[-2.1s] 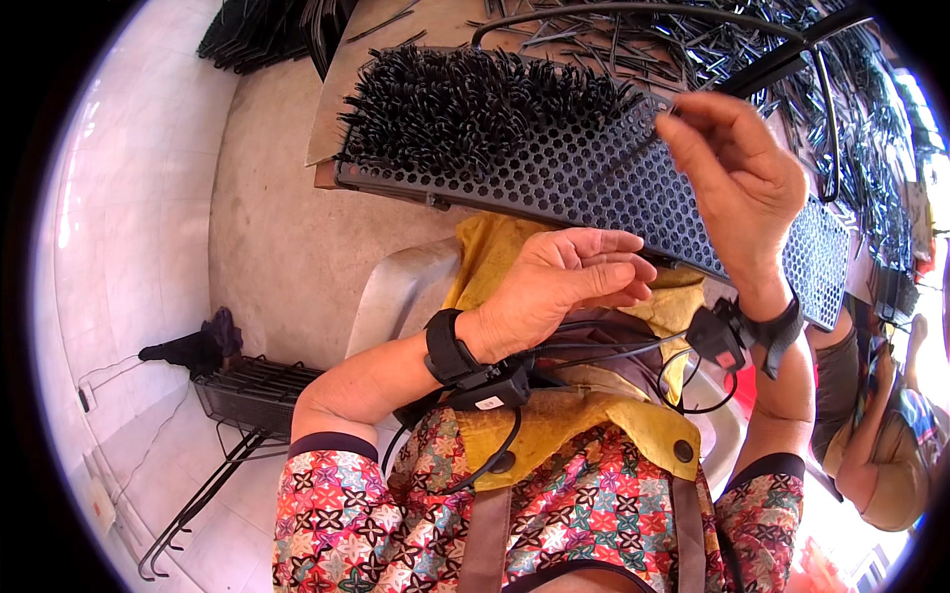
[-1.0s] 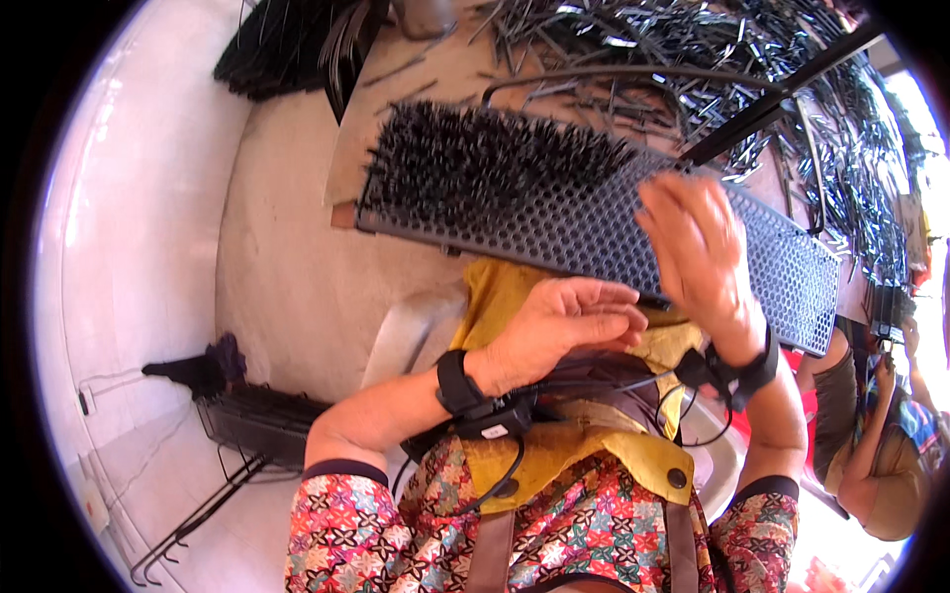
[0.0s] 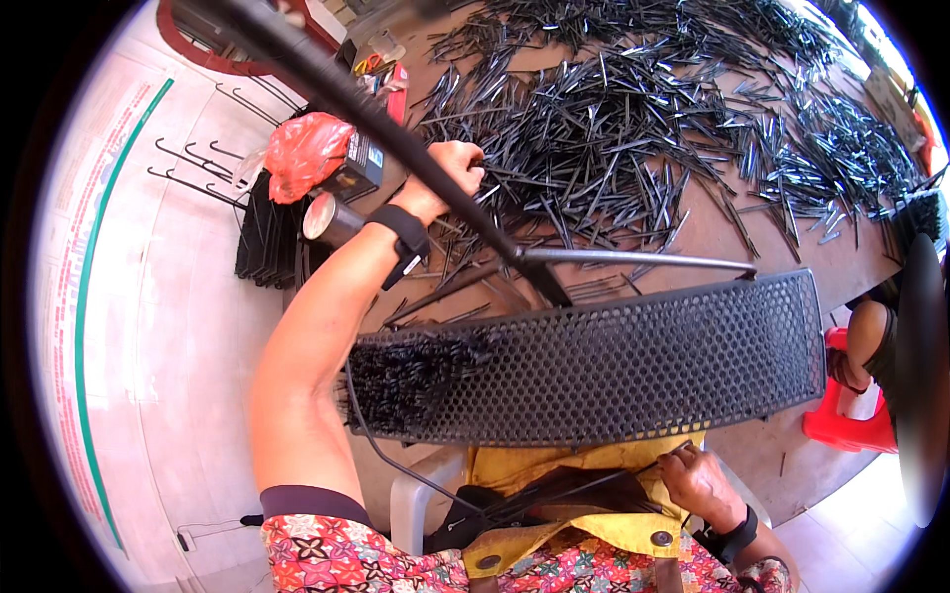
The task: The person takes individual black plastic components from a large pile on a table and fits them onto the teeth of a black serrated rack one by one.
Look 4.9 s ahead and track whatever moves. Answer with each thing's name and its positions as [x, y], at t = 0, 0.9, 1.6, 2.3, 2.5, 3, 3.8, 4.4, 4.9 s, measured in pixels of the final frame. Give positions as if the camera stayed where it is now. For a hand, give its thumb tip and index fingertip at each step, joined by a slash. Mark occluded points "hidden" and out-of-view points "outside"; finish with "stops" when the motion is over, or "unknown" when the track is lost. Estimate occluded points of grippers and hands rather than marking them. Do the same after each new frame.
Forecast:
left hand: [482, 170]/[479, 159] [477, 235]/[464, 186] [489, 210]/[460, 167] [500, 244]/[473, 198] [510, 249]/[479, 179] [495, 233]/[472, 192] [521, 259]/[499, 179] [497, 242]/[492, 197] [511, 214]/[508, 146]
right hand: [671, 475]/[669, 469] [649, 480]/[660, 462] [647, 479]/[662, 460] [650, 482]/[662, 468] [649, 483]/[661, 468] [656, 478]/[658, 465] [647, 480]/[660, 457] [648, 485]/[660, 466] [677, 471]/[674, 457]

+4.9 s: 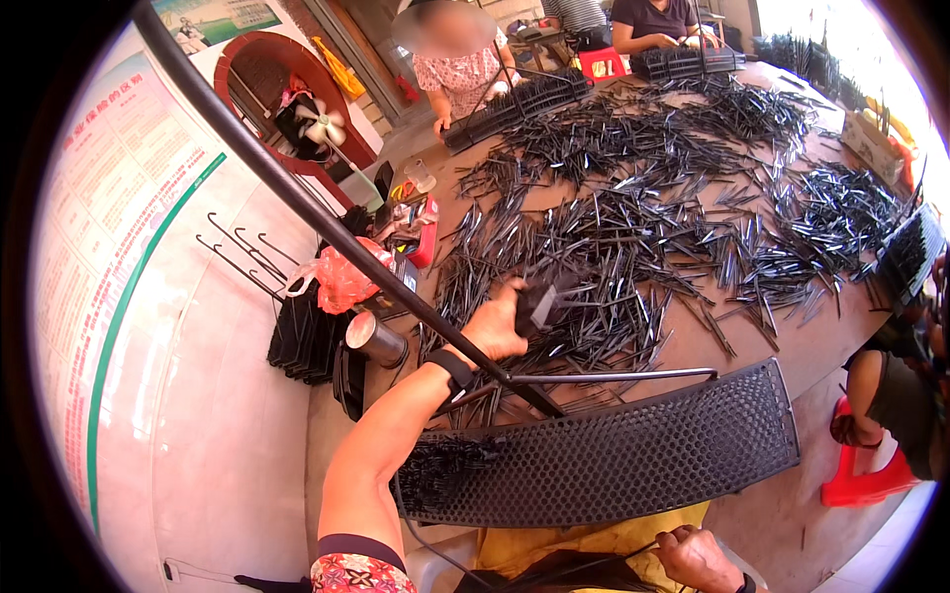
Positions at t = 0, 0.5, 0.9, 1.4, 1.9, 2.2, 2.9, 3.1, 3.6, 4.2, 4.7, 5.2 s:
bundle of black plastic strips: [537, 304] [535, 319] [534, 318] [537, 321] [531, 292] [520, 312] [541, 282] [551, 282] [510, 236] [424, 274] [385, 416] [440, 541]
left hand: [524, 340]/[522, 283] [505, 341]/[529, 313] [504, 324]/[526, 297] [508, 330]/[528, 312] [518, 302]/[521, 266] [501, 314]/[524, 275] [547, 292]/[545, 249] [534, 300]/[546, 254] [525, 267]/[524, 240] [404, 237]/[415, 234] [361, 387]/[377, 382] [433, 527]/[451, 516]
right hand: [668, 551]/[665, 538] [666, 548]/[668, 542] [666, 552]/[665, 544] [654, 558]/[664, 551] [664, 554]/[671, 546] [657, 555]/[665, 549] [658, 553]/[663, 545] [660, 558]/[662, 546] [722, 490]/[722, 481] [665, 524]/[663, 519] [551, 513]/[554, 494] [586, 543]/[584, 529]

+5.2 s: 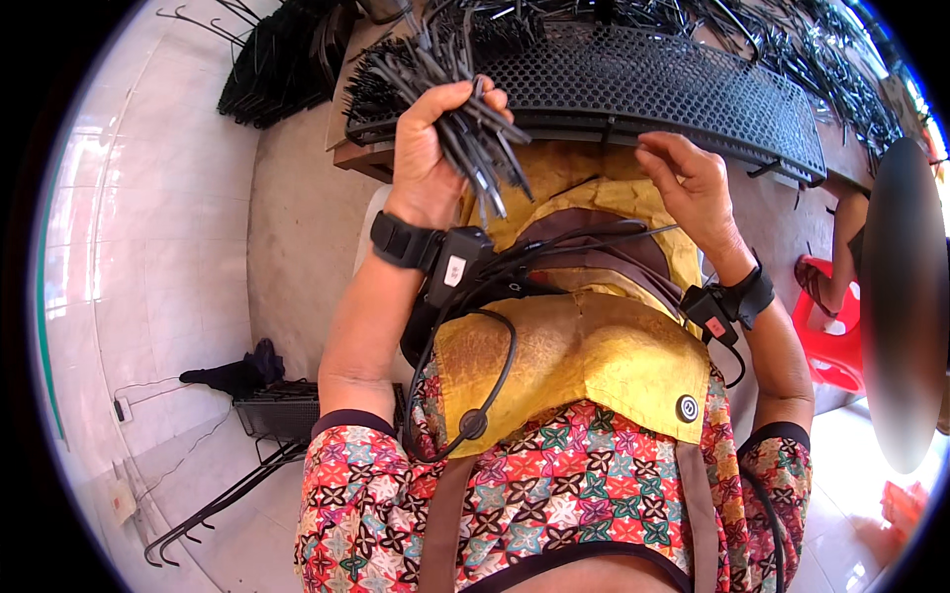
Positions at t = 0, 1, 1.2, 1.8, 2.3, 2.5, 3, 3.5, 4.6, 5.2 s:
bundle of black plastic strips: [457, 119] [452, 172] [427, 159] [453, 168] [464, 168] [466, 169] [463, 170] [474, 171] [480, 167] [482, 170]
black plastic strip: hidden [597, 182] [588, 197] [554, 70] [513, 28] [508, 28] hidden hidden hidden hidden
black plastic strip: hidden hidden hidden hidden hidden hidden hidden [547, 22] [502, 11] hidden
left hand: [458, 86]/[482, 79] [468, 173]/[482, 158] [443, 158]/[461, 141] [483, 179]/[476, 152] [494, 184]/[492, 159] [496, 185]/[494, 156] [495, 183]/[495, 156] [502, 184]/[504, 157] [507, 184]/[514, 159] [504, 186]/[518, 164]
right hand: [641, 158]/[640, 139] [590, 186]/[593, 170] [587, 201]/[585, 158] [571, 39]/[582, 17] [519, 10]/outside [504, 14]/[513, 5] [503, 78]/[514, 67] outside [511, 15]/[506, 5] [511, 26]/[520, 17]

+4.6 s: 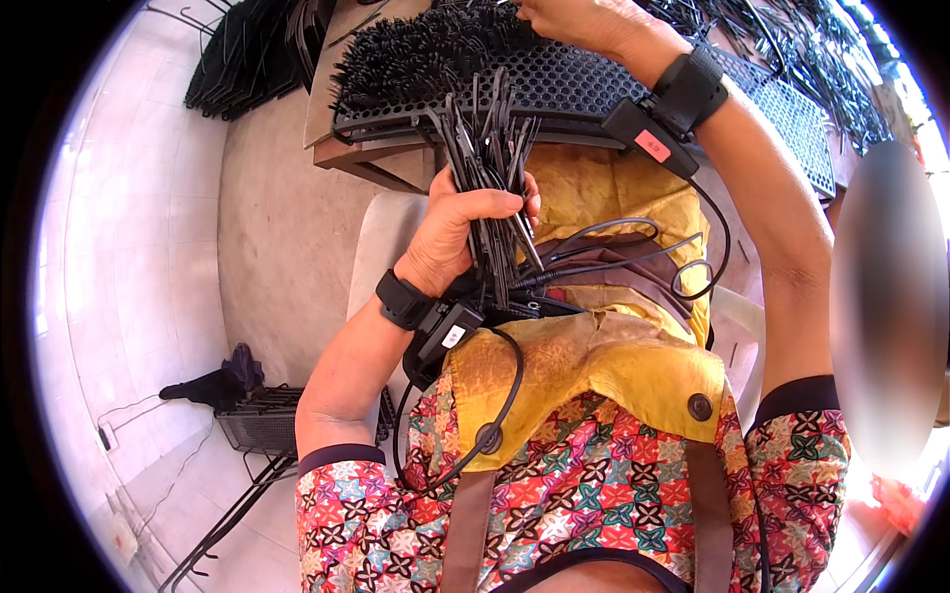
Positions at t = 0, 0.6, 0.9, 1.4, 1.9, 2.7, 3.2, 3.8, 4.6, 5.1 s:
bundle of black plastic strips: [487, 181] [490, 185] [494, 189] [496, 189] [497, 189] [503, 197] stops
black plastic strip: hidden hidden [526, 159] [591, 66] [535, 9] hidden hidden hidden hidden hidden
black plastic strip: hidden hidden hidden hidden hidden [522, 133] [552, 81] [550, 5] hidden hidden
black plastic strip: hidden hidden hidden hidden hidden hidden hidden hidden [523, 142] [604, 76]
black plastic strip: hidden hidden hidden hidden hidden hidden hidden hidden [518, 139] [596, 72]
black plastic strip: hidden hidden hidden hidden hidden hidden hidden hidden [528, 137] [601, 64]
left hand: [517, 202]/[522, 172] [516, 205]/[528, 179] [521, 207]/[533, 168] [516, 211]/[532, 179] [525, 212]/[527, 172] [535, 217]/[543, 180] [538, 210]/[539, 182] [534, 215]/[534, 176] [544, 220]/[544, 182] [542, 217]/[542, 170]
right hand: [522, 11]/[519, 0] [524, 25]/[536, 15] [537, 133]/[537, 133] [626, 36]/[622, 25] [540, 6]/outside [537, 95]/[533, 91] [578, 35]/[579, 38] [561, 2]/outside [521, 103]/[534, 111] [626, 35]/[633, 44]

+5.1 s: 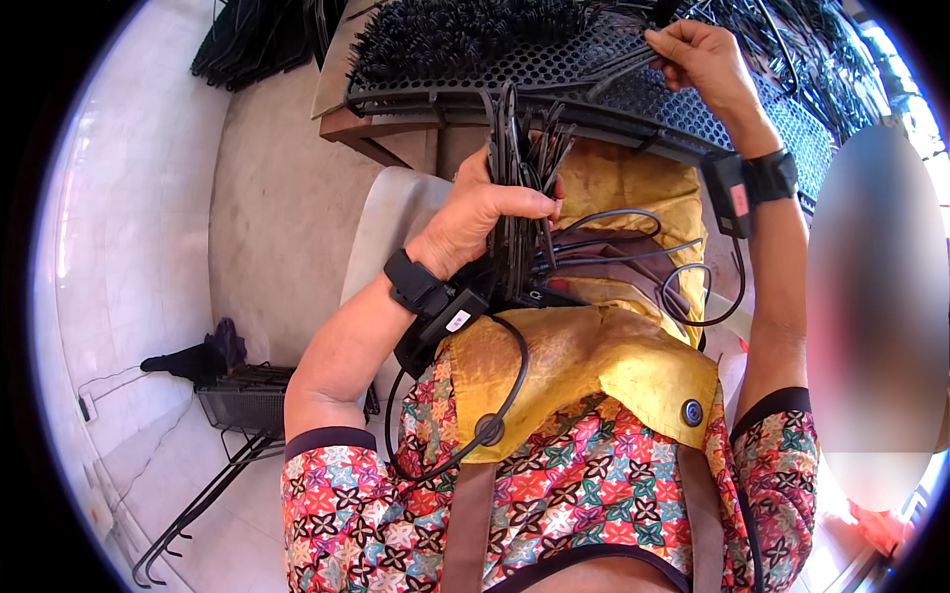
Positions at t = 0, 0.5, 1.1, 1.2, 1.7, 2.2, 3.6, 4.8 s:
black plastic strip: [619, 76] [601, 89] [615, 91] [618, 101] [587, 32] [558, 14] hidden hidden
black plastic strip: [612, 71] [570, 85] [570, 85] [570, 85] [570, 85] [570, 85] [534, 6] hidden
left hand: [550, 206]/[553, 160] [540, 204]/[541, 162] [541, 205]/[544, 163] [539, 202]/[540, 163] [544, 203]/[546, 167] [549, 204]/[543, 157] [541, 203]/[539, 172] [531, 200]/[529, 173]
right hand: [645, 39]/[650, 48] [613, 115]/[615, 84] [632, 128]/[636, 119] [638, 128]/[641, 117] [605, 13]/outside [559, 20]/[563, 5] [540, 16]/outside [602, 117]/[598, 73]

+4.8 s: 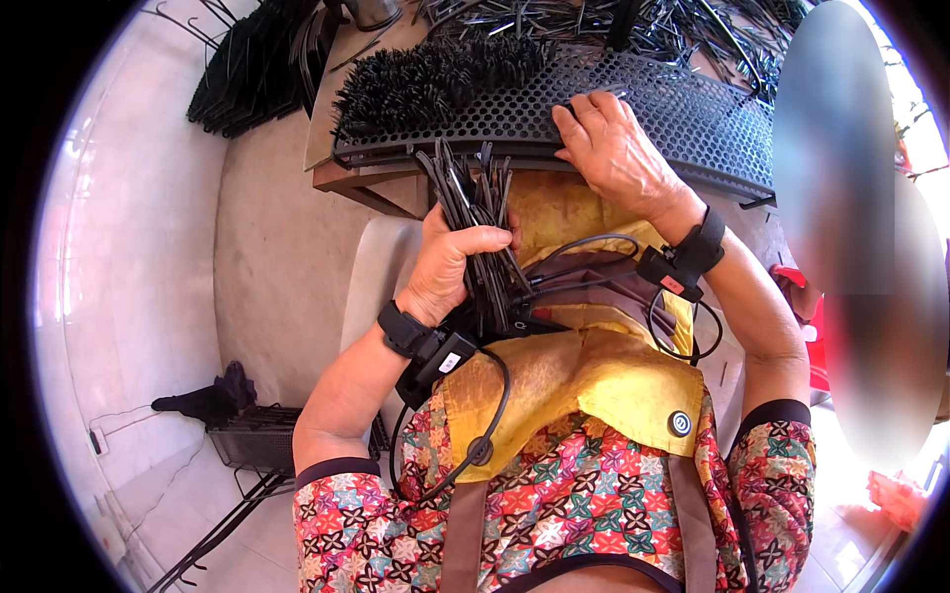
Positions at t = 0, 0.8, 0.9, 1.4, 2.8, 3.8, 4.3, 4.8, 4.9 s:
bundle of black plastic strips: [479, 225] [484, 223] [486, 222] [485, 222] [486, 221] [498, 234] stops
black plastic strip: [591, 104] [539, 63] [533, 52] [541, 57] [495, 34] hidden hidden hidden hidden
black plastic strip: [549, 100] [549, 100] [549, 100] [549, 100] hidden [512, 95] [480, 72] hidden hidden
left hand: [507, 238]/[504, 212] [511, 237]/[513, 210] [513, 238]/[510, 206] [510, 236]/[513, 210] [515, 237]/[509, 203] [524, 251]/[528, 211] stops
right hand: [569, 149]/[561, 108] [549, 48]/[550, 26] [534, 46]/[534, 25] [554, 44]/[550, 26] [495, 62]/[518, 60] [528, 59]/[531, 40] [500, 44]/[511, 24] [492, 93]/[499, 83] [499, 133]/[508, 125]

